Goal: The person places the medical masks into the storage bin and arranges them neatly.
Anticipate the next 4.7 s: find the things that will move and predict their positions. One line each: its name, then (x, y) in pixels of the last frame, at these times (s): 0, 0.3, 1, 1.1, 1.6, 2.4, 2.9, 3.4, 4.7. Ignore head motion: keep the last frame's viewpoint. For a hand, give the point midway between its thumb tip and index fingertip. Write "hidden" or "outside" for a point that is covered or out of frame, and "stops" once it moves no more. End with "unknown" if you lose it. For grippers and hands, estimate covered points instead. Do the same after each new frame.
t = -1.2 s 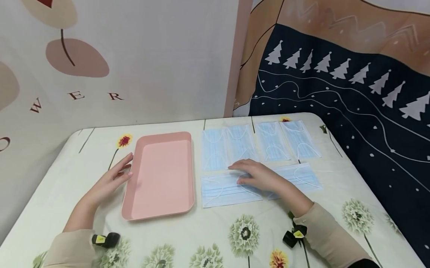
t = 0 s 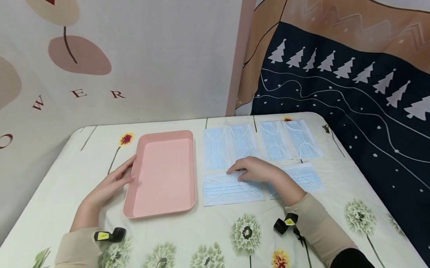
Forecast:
light blue medical mask: (232, 188) (230, 190) (230, 189) (229, 188) (227, 176) (211, 155) (185, 157) (176, 159) (163, 166)
right hand: (226, 178) (225, 180) (227, 177) (227, 176) (227, 169) (211, 154) (186, 157) (174, 159) (159, 163)

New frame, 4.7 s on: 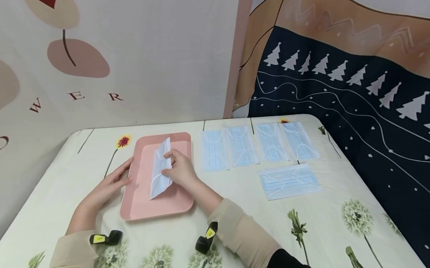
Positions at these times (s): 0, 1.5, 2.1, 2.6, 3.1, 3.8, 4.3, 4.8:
right hand: (157, 165) (157, 174) (155, 167) (166, 157) (186, 150) (221, 138) (239, 135) (245, 140)

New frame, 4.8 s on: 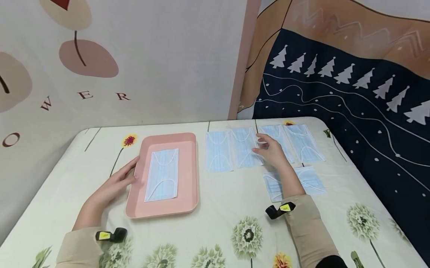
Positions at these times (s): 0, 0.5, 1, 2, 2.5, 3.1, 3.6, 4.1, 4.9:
light blue medical mask: (247, 147) (247, 147) (246, 147) (249, 141) (247, 137) (237, 133) (226, 135) (214, 140) (192, 151)
right hand: (249, 141) (248, 145) (247, 147) (250, 141) (249, 137) (240, 134) (230, 136) (217, 141) (193, 152)

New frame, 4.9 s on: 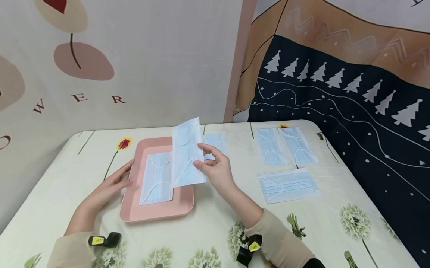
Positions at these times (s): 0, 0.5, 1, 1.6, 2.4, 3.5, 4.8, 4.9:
light blue medical mask: (188, 153) (172, 159) (160, 166) (157, 169) (157, 176) stops
right hand: (189, 154) (173, 159) (159, 165) (155, 167) (157, 174) (160, 181) (164, 163) (167, 161)

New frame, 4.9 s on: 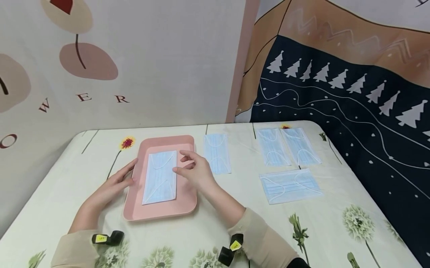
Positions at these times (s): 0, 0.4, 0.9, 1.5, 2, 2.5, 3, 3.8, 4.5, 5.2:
light blue medical mask: (217, 154) (217, 154) (217, 154) (217, 154) (217, 154) (217, 154) (217, 153) (217, 155) (215, 152) (210, 145)
right hand: (170, 160) (186, 151) (207, 141) (220, 145) (221, 149) (220, 150) (219, 150) (219, 151) (218, 147) (215, 141)

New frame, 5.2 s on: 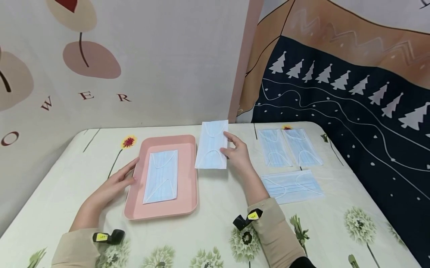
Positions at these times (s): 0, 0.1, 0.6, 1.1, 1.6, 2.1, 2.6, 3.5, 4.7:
light blue medical mask: (212, 144) (212, 144) (205, 142) (193, 146) (180, 155) (169, 162) (159, 169) (160, 175) (160, 176)
right hand: (216, 141) (216, 140) (209, 137) (197, 141) (183, 148) (170, 155) (159, 161) (161, 167) (163, 171)

